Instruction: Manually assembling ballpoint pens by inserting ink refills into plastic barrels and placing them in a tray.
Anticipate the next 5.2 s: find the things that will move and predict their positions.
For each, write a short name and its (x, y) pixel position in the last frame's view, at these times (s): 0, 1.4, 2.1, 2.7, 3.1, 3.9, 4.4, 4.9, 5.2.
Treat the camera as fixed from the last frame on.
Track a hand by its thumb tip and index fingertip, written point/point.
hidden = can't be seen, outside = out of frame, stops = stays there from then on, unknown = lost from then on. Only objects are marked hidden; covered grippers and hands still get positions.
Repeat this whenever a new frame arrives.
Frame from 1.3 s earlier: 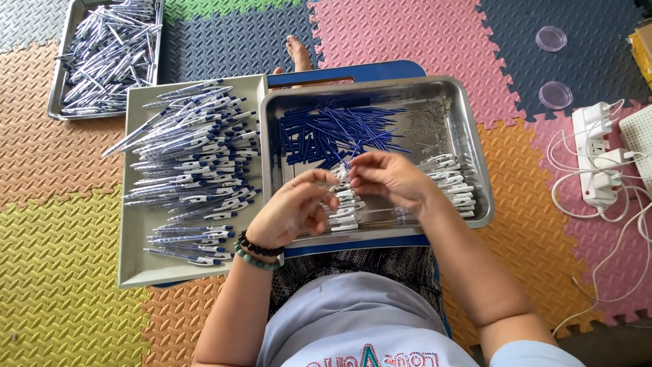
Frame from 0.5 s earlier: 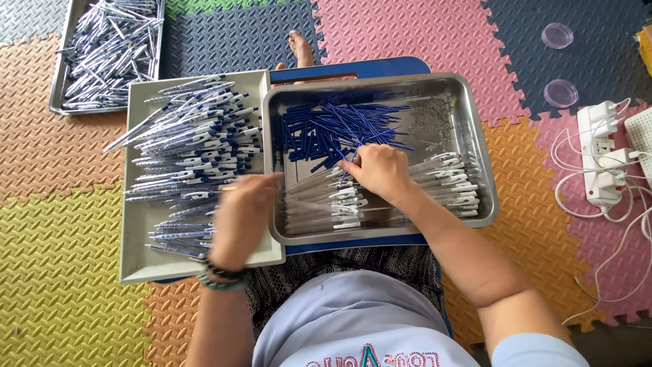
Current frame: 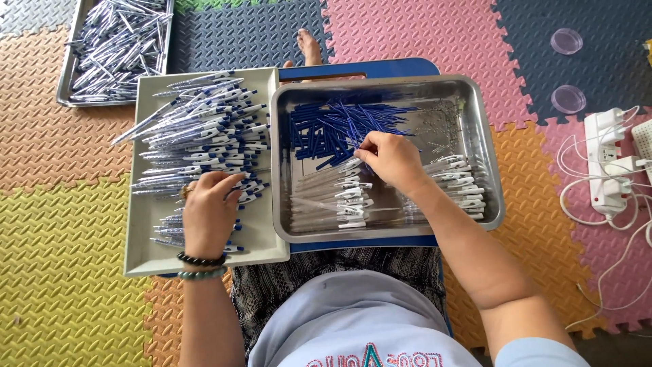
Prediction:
thin blue ink refill: (354, 135) (393, 136) (376, 159) (373, 169) (368, 173) (400, 154) (405, 152) stops
clear pen with white clip: (222, 190) (272, 157) (343, 185) (342, 184) (342, 185) (355, 202) stops
left hand: (237, 191)/(242, 176) (277, 156)/(285, 133) (348, 185)/(330, 148) (348, 185)/(328, 147) (349, 184)/(326, 146) (362, 201)/(360, 166) stops
right hand: (361, 152)/(360, 151) (368, 144)/(374, 143) (350, 165)/(359, 161) (344, 175)/(356, 170) (342, 177)/(353, 173) (360, 155)/(363, 164) (372, 146)/(361, 148) (370, 154)/(363, 152) (373, 150)/(363, 145)

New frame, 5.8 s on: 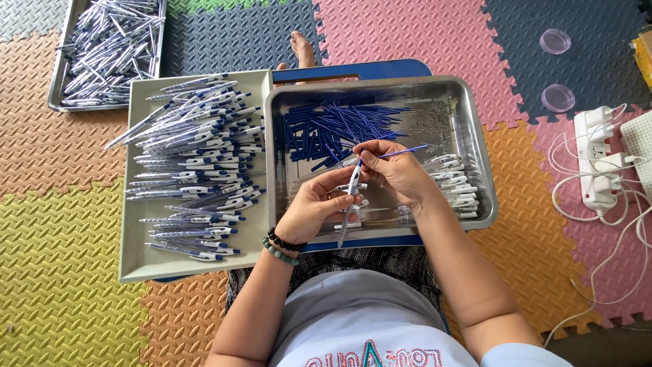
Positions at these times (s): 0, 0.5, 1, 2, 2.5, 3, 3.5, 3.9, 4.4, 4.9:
thin blue ink refill: (399, 152) (396, 155) (400, 130) (411, 148) (419, 150) (390, 174) (459, 114) (390, 114) (382, 149) (394, 140)
clear pen with white clip: (348, 202) (346, 202) (342, 207) (332, 215) (337, 215) (329, 213) (315, 198) stops
clear pen with white clip: hidden hidden hidden hidden hidden hidden hidden hidden (224, 194) (238, 176)
blue pen plunger: (360, 161) (357, 159) (364, 145) (372, 154) (372, 154) (372, 154) (372, 154) hidden hidden hidden
blue ink refill with spring: hidden hidden hidden (363, 167) (367, 168) (368, 161) (370, 153) (371, 148) hidden hidden
left hand: (355, 200)/(356, 167) (353, 198)/(353, 166) (347, 191)/(350, 162) (340, 194)/(347, 186) (352, 186)/(354, 184) (347, 182)/(350, 184) (334, 198)/(346, 196) (239, 176)/(246, 164) (252, 194)/(250, 181) (260, 164)/(262, 154)
right hand: (361, 153)/(355, 150) (358, 154)/(352, 149) (365, 128)/(367, 126) (380, 138)/(374, 148) (379, 139)/(377, 151) (347, 175)/(348, 176) (442, 113)/(447, 112) (360, 113)/(365, 107) (359, 154)/(355, 141) (371, 151)/(369, 143)

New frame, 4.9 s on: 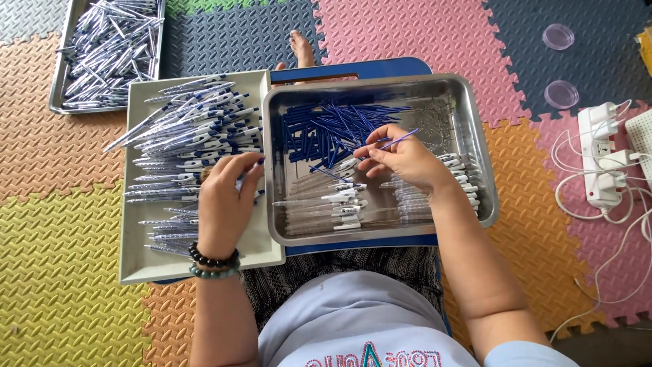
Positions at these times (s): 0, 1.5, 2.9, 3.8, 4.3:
thin blue ink refill: (394, 141) (369, 167) (388, 154) (390, 155) (408, 147)
clear pen with white clip: (236, 178) (338, 188) (345, 203) (345, 205) (344, 211)
blue pen plunger: hidden hidden (354, 163) (356, 163) (368, 150)
left hand: (258, 166)/(260, 156) (340, 185)/(330, 152) (352, 203)/(353, 173) (350, 204)/(353, 176) (350, 209)/(354, 179)
right hand: (370, 152)/(368, 143) (339, 176)/(350, 169) (351, 158)/(355, 164) (354, 159)/(353, 163) (378, 137)/(368, 135)

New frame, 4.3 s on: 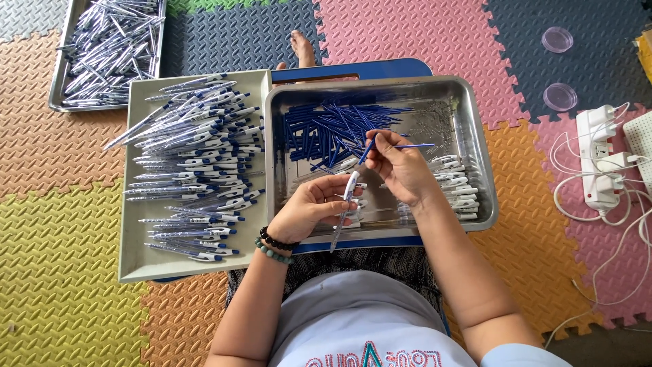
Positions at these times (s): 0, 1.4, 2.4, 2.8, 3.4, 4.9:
thin blue ink refill: (407, 147) (410, 145) (478, 120) (406, 140) hidden (373, 152)
clear pen with white clip: (343, 210) (326, 217) (316, 205) (320, 205) hidden hidden
clear pen with white clip: hidden hidden hidden hidden (198, 216) (333, 186)
blue ink refill with spring: hidden (365, 162) (432, 113) hidden hidden hidden
left hand: (349, 207)/(354, 178) (334, 198)/(343, 193) (323, 209)/(333, 204) (290, 193)/(298, 184) (201, 215)/(206, 207) (333, 183)/(327, 149)
right hand: (377, 136)/(367, 135) (385, 132)/(379, 140) (456, 93)/(458, 99) (381, 141)/(382, 137) (349, 177)/(351, 175) (343, 163)/(348, 156)

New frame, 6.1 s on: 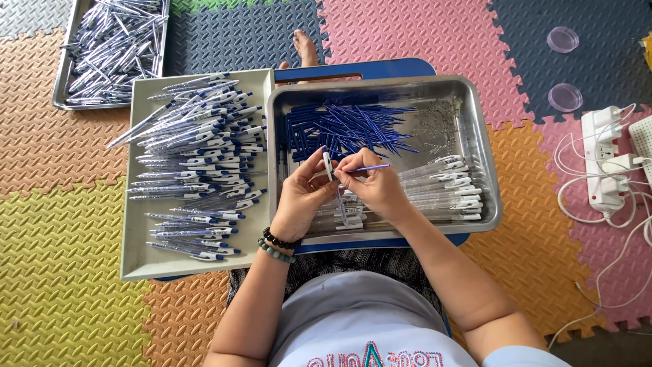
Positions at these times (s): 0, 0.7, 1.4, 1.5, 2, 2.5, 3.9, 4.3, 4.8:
thin blue ink refill: (365, 168) (388, 149) (392, 150) (396, 148) (393, 151) (405, 126) hidden (378, 148) (469, 94)
clear pen with white clip: (335, 187) (339, 198) (343, 208) (343, 208) (343, 206) (337, 213) (324, 218) (327, 216) (321, 202)
blue pen plunger: hidden (343, 156) (357, 163) (359, 159) (356, 162) (366, 148) hidden hidden hidden
left hand: (338, 185)/(322, 149) (344, 193)/(341, 162) (351, 205)/(355, 176) (349, 205)/(354, 176) (349, 203)/(353, 175) (342, 204)/(347, 167) (340, 197)/(346, 192) (340, 193)/(349, 188) (340, 204)/(345, 202)
right hand: (336, 175)/(346, 172) (355, 156)/(354, 151) (360, 152)/(353, 150) (364, 151)/(356, 145) (355, 156)/(355, 156) (372, 130)/(370, 133) (373, 144)/(365, 156) (353, 172)/(357, 166) (454, 101)/(444, 96)

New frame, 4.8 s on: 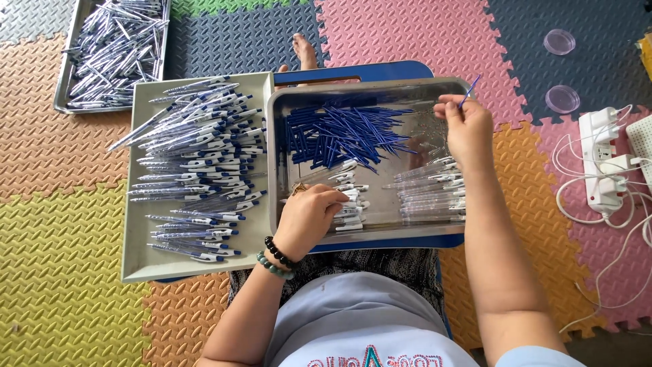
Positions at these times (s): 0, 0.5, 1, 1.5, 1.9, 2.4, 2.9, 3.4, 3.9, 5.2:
thin blue ink refill: (467, 95) (440, 119) (414, 143) (388, 167) (442, 137) (417, 165) (363, 179) (361, 186) (360, 190) (387, 156)
clear pen with white clip: hidden hidden hidden (199, 251) (202, 245) (242, 213) (328, 204) (328, 206) (329, 207) (339, 207)
bunch of clear pen barrels: (331, 202) (331, 202) (339, 200) (366, 197) stops
left hand: (340, 205)/(345, 203) (267, 183)/(273, 168) (186, 222)/(191, 209) (195, 266)/(204, 247) (206, 254)/(212, 243) (257, 214)/(254, 200) (325, 198)/(322, 174) (325, 199)/(323, 174) (326, 199)/(323, 177) (342, 198)/(346, 178)
right hand: (451, 101)/(441, 97) (335, 189)/(333, 166) (323, 230)/(312, 190) (357, 214)/(349, 176) (437, 140)/(419, 151) (390, 171)/(391, 166) (338, 187)/(348, 181) (333, 192)/(341, 189) (333, 194)/(340, 192) (349, 161)/(352, 168)

